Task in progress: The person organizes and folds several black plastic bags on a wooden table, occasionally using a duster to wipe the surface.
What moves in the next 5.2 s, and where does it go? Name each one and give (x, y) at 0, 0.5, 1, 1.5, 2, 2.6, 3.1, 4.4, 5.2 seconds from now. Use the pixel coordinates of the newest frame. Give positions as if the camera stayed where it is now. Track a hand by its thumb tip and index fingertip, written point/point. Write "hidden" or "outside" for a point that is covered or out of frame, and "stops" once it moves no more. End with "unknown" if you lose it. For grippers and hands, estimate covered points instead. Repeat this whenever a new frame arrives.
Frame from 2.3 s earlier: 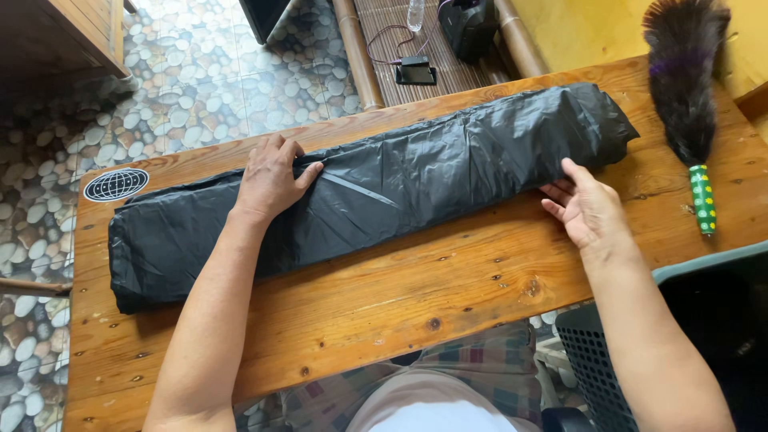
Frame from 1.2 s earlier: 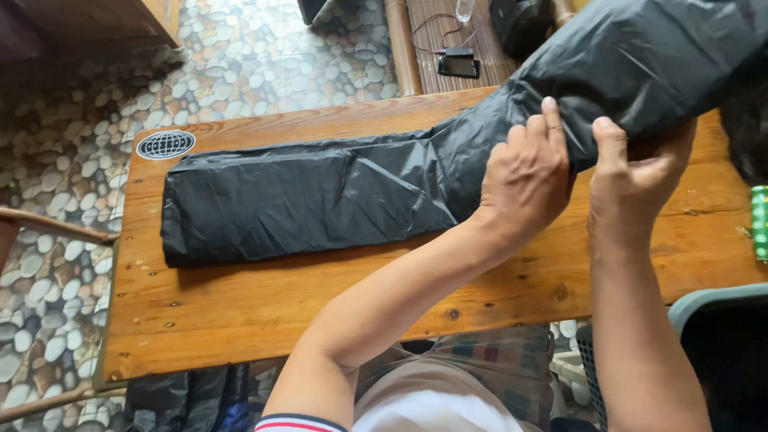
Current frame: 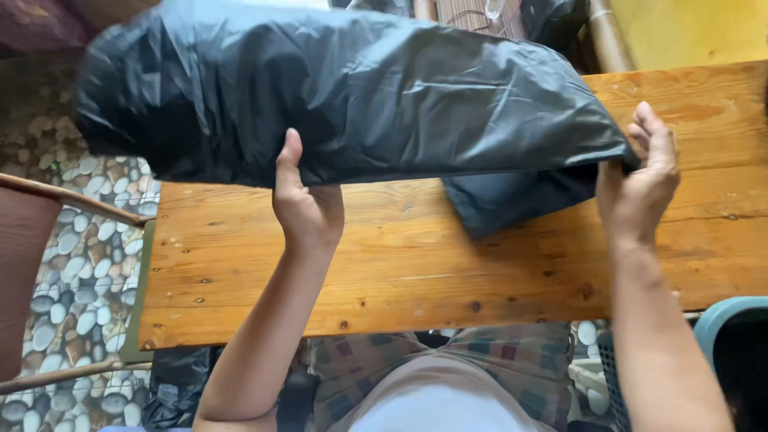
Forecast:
long folded black plastic bag: (402, 108) (379, 153) (427, 152) (418, 179) (416, 180) (422, 179) (437, 182) stops
left hand: (288, 135)/(308, 109) (275, 175)/(287, 157) (264, 183)/(280, 161) (219, 200)/(220, 185) (207, 207)/(208, 192) (199, 166)/(186, 185) (246, 164)/(221, 141) (271, 176)/(253, 147) (265, 174)/(251, 150)
right hand: (613, 135)/(642, 108) (594, 157)/(588, 137) (731, 162)/(724, 99) (649, 227)/(618, 177) (706, 211)/(689, 168) (660, 155)/(674, 157) unknown

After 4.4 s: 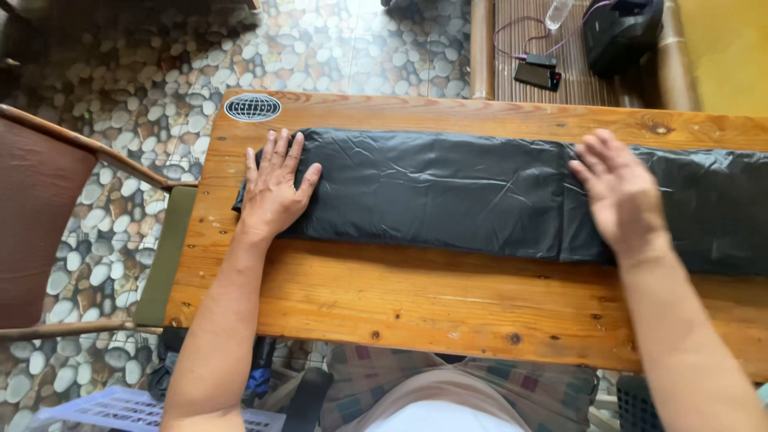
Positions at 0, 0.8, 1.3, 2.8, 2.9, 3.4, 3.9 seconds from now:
feather duster with green dotted handle: hidden hidden (695, 198) (490, 255) (558, 259) (469, 264) (394, 247)
left hand: (317, 169)/(300, 135) (310, 165)/(298, 138) (304, 163)/(296, 135) (300, 158)/(298, 141) (300, 158)/(299, 142) (278, 152)/(290, 134) (222, 145)/(242, 115)

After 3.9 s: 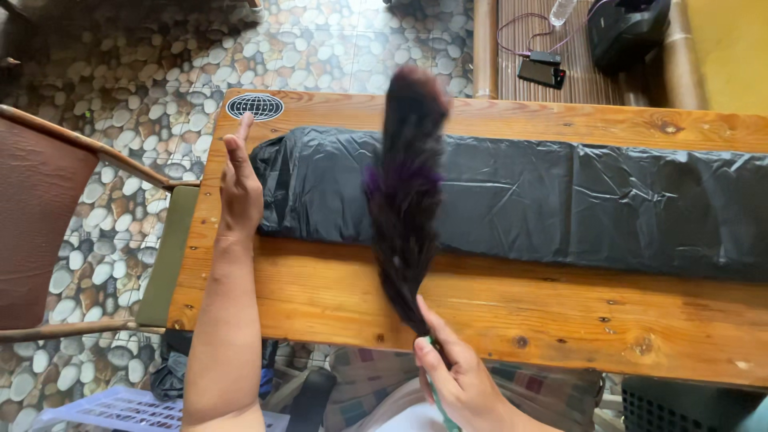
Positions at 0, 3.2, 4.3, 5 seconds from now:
long folded black plastic bag: (516, 200) (516, 200) (516, 200) (498, 197)
left hand: (228, 142)/(248, 112) (310, 161)/(298, 143) (265, 228)/(241, 228) (321, 206)/(276, 198)
right hand: (422, 345)/(420, 297) (466, 183)/(475, 144) (327, 195)/(333, 160) (332, 196)/(333, 158)

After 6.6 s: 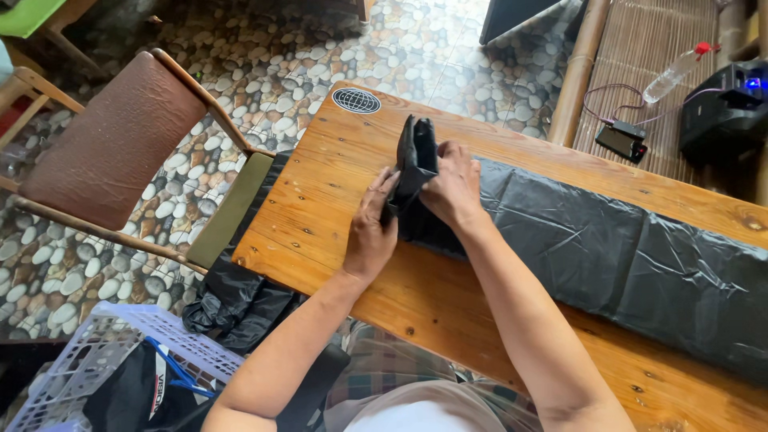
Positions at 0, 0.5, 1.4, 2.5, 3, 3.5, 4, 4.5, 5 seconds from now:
long folded black plastic bag: (576, 244) (582, 246) (583, 247) (596, 253) (584, 250) (576, 247) (587, 249) (581, 246) (569, 244)
left hand: (390, 211)/(400, 173) (400, 218)/(424, 191) (450, 267)/(428, 216) (455, 186)/(451, 152) (413, 159)/(409, 153) (415, 175)/(398, 174) (408, 193)/(396, 182) (408, 186)/(395, 171) (431, 212)/(410, 188)
right hand: (417, 177)/(424, 164) (431, 135)/(444, 132) (447, 156)/(448, 135) (418, 205)/(425, 159) (411, 191)/(424, 161) (414, 189)/(424, 158) (432, 185)/(436, 143) (438, 196)/(448, 175) (438, 199)/(447, 169)

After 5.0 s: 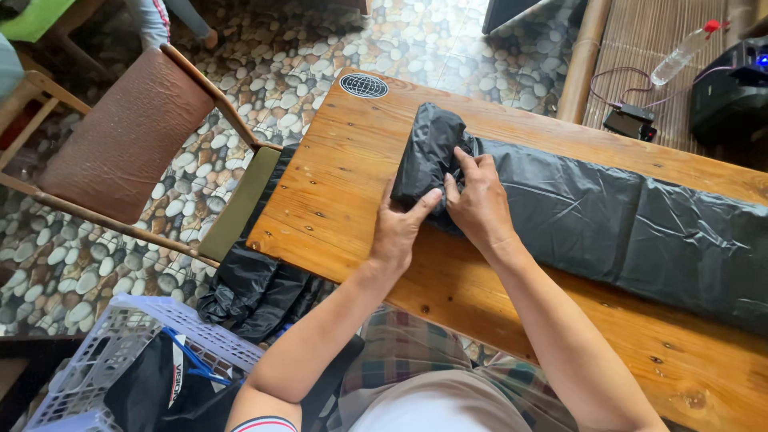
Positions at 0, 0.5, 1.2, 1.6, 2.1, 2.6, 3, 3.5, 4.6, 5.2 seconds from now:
long folded black plastic bag: (582, 220) (584, 220) (609, 222) (623, 228) (645, 236) (649, 238) (651, 237) (658, 239) (664, 239) (672, 255)
left hand: (443, 190)/(421, 168) (457, 190)/(433, 169) (450, 193)/(430, 169) (452, 197)/(437, 173) (462, 216)/(466, 162) (461, 218)/(478, 167) (465, 230)/(475, 180) (469, 223)/(495, 196) (502, 142)/(475, 149) (538, 180)/(537, 152)
right hand: (449, 179)/(457, 149) (453, 176)/(459, 146) (475, 169)/(469, 145) (480, 161)/(478, 152) (472, 162)/(470, 164) (522, 127)/(509, 145) (524, 163)/(527, 157) (525, 192)/(564, 163) (518, 206)/(553, 171) (506, 221)/(524, 190)

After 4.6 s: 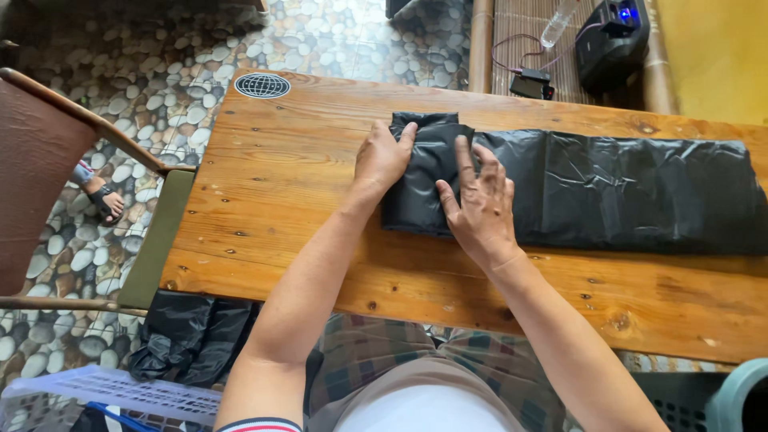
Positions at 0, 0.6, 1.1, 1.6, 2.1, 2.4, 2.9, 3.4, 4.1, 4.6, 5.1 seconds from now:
long folded black plastic bag: (570, 190) (579, 204) (576, 201) (576, 201) (563, 201) (569, 200) (571, 200) stops
left hand: (412, 124)/(389, 135) (450, 156)/(445, 129) (448, 165)/(446, 141) (449, 163)/(445, 139) (418, 139)/(400, 120) (409, 143)/(397, 150) (404, 138)/(394, 149) (407, 137)/(396, 148) (405, 141)/(393, 148) (428, 150)/(402, 115) (446, 179)/(434, 148)
right hand: (438, 185)/(462, 144) (429, 202)/(440, 168) (432, 201)/(442, 170) (457, 198)/(468, 181) (441, 218)/(453, 185) (443, 216)/(452, 185) (461, 183)/(479, 166) (456, 197)/(460, 185) (439, 194)/(464, 143) (425, 201)/(432, 165) (468, 185)/(473, 152)

